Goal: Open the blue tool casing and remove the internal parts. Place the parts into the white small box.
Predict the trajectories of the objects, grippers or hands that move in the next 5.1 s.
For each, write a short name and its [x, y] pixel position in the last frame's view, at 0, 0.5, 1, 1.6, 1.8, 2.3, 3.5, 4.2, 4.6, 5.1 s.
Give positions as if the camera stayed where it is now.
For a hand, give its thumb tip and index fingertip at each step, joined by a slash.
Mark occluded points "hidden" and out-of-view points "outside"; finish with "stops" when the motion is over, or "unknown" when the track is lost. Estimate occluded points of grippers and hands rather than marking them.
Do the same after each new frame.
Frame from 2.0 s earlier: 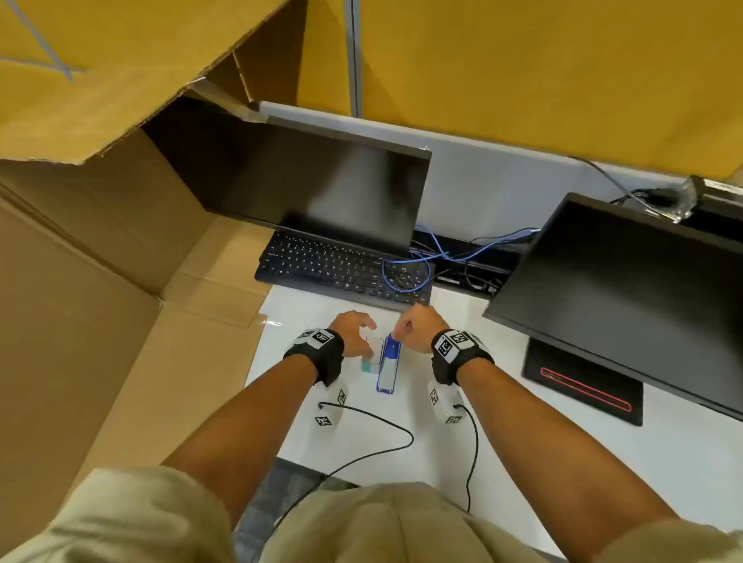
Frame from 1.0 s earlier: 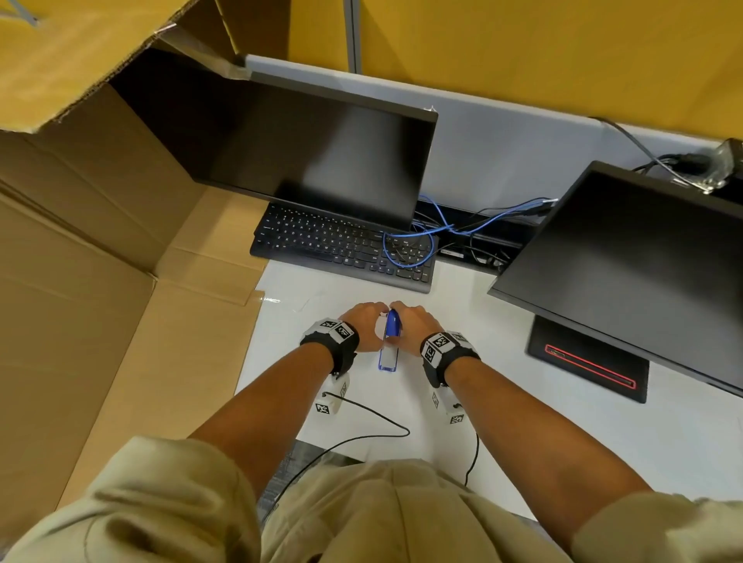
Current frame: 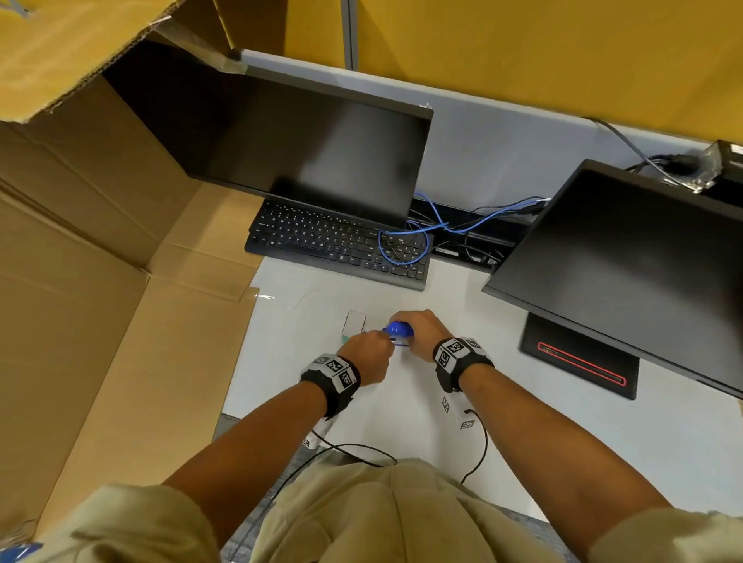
blue stapler: [398, 333] [404, 335] [430, 340] [431, 341] [433, 341] [433, 343] [415, 340] stops
small white staple box: [353, 325] [353, 325] [353, 325] [353, 325] [353, 325] hidden [372, 343] [371, 341] [366, 339] [366, 337]
left hand: [382, 355]/[384, 354] [369, 379]/[387, 339] [382, 366]/[385, 353] [383, 370]/[390, 342] [385, 370]/[390, 343] [380, 328]/[383, 317] [378, 361]/[371, 334] [360, 345]/[362, 331] [360, 346]/[363, 329] [364, 343]/[359, 323]
right hand: [406, 341]/[391, 326] [420, 342]/[408, 321] [444, 341]/[446, 327] [471, 361]/[464, 352] [470, 357]/[464, 352] [444, 358]/[455, 347] [372, 366]/[378, 333] [377, 353]/[376, 352] [367, 351]/[381, 344] [371, 349]/[383, 348]

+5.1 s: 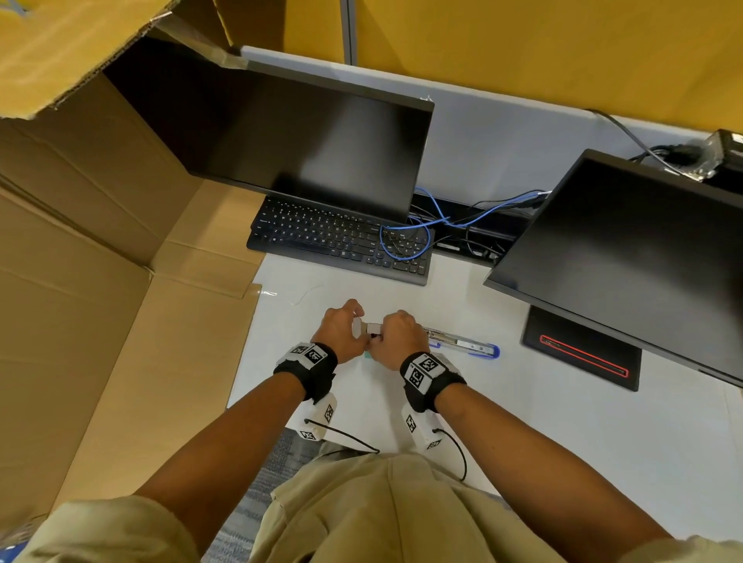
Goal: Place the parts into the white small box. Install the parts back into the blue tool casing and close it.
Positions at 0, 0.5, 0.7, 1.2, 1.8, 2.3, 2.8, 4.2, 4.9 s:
blue stapler: [448, 341] [448, 341] [448, 341] [448, 341] [448, 341] [448, 341] [448, 341] [422, 332] [422, 333]
small white staple box: [369, 331] [376, 332] [381, 335] [382, 332] [377, 337] hidden hidden [353, 328] [353, 328]
silver strip of staples: hidden hidden hidden hidden hidden [438, 322] [436, 329] [418, 329] [421, 329]
left hand: [367, 337]/[362, 317] [386, 348]/[381, 322] [398, 351]/[389, 320] [394, 346]/[389, 321] [386, 339]/[383, 323] [380, 337]/[385, 324] [373, 329]/[379, 306] [393, 354]/[404, 325] [389, 365]/[410, 330]
right hand: [374, 343]/[386, 342] [408, 343]/[419, 342] [418, 345]/[426, 343] [428, 346]/[435, 344] [434, 343]/[436, 342] [453, 323]/[443, 327] [449, 331]/[440, 334] [430, 332]/[429, 330] [432, 333]/[430, 328]

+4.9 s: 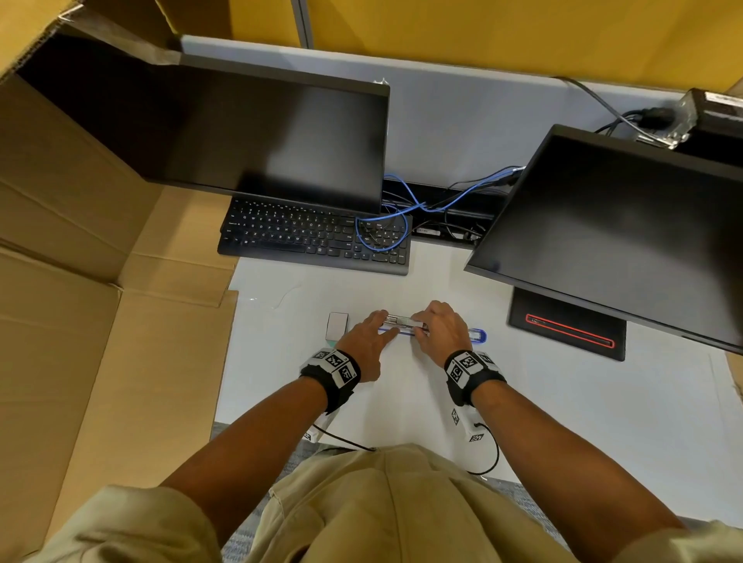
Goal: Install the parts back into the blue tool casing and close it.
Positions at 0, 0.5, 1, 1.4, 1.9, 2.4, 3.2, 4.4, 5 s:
blue stapler: [404, 329] [404, 330] [400, 329] [406, 327] [404, 326] [417, 323] [415, 330] [391, 328] [382, 331]
left hand: [376, 361]/[394, 323] [375, 362]/[397, 320] [375, 362]/[391, 317] [378, 361]/[391, 316] [377, 363]/[389, 315] [378, 370]/[389, 319] [375, 369]/[382, 321] [365, 376]/[381, 327] [356, 382]/[367, 361]
right hand: [416, 324]/[414, 319] [412, 322]/[412, 322] [404, 321]/[402, 323] [417, 331]/[416, 325] [404, 337]/[399, 323] [464, 344]/[461, 320] [471, 345]/[463, 324] [399, 330]/[385, 313] [389, 331]/[380, 320]

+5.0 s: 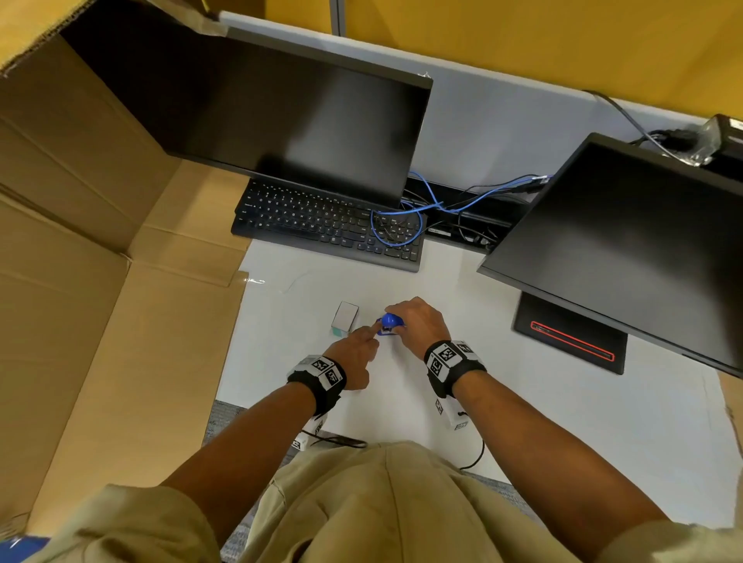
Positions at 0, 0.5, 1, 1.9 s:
left hand: [361, 372]/[373, 353] [362, 374]/[370, 361] [367, 371]/[371, 357] [359, 345]/[375, 313]
right hand: [398, 325]/[389, 313] [395, 327]/[388, 316] [408, 319]/[414, 310] [401, 319]/[400, 299]

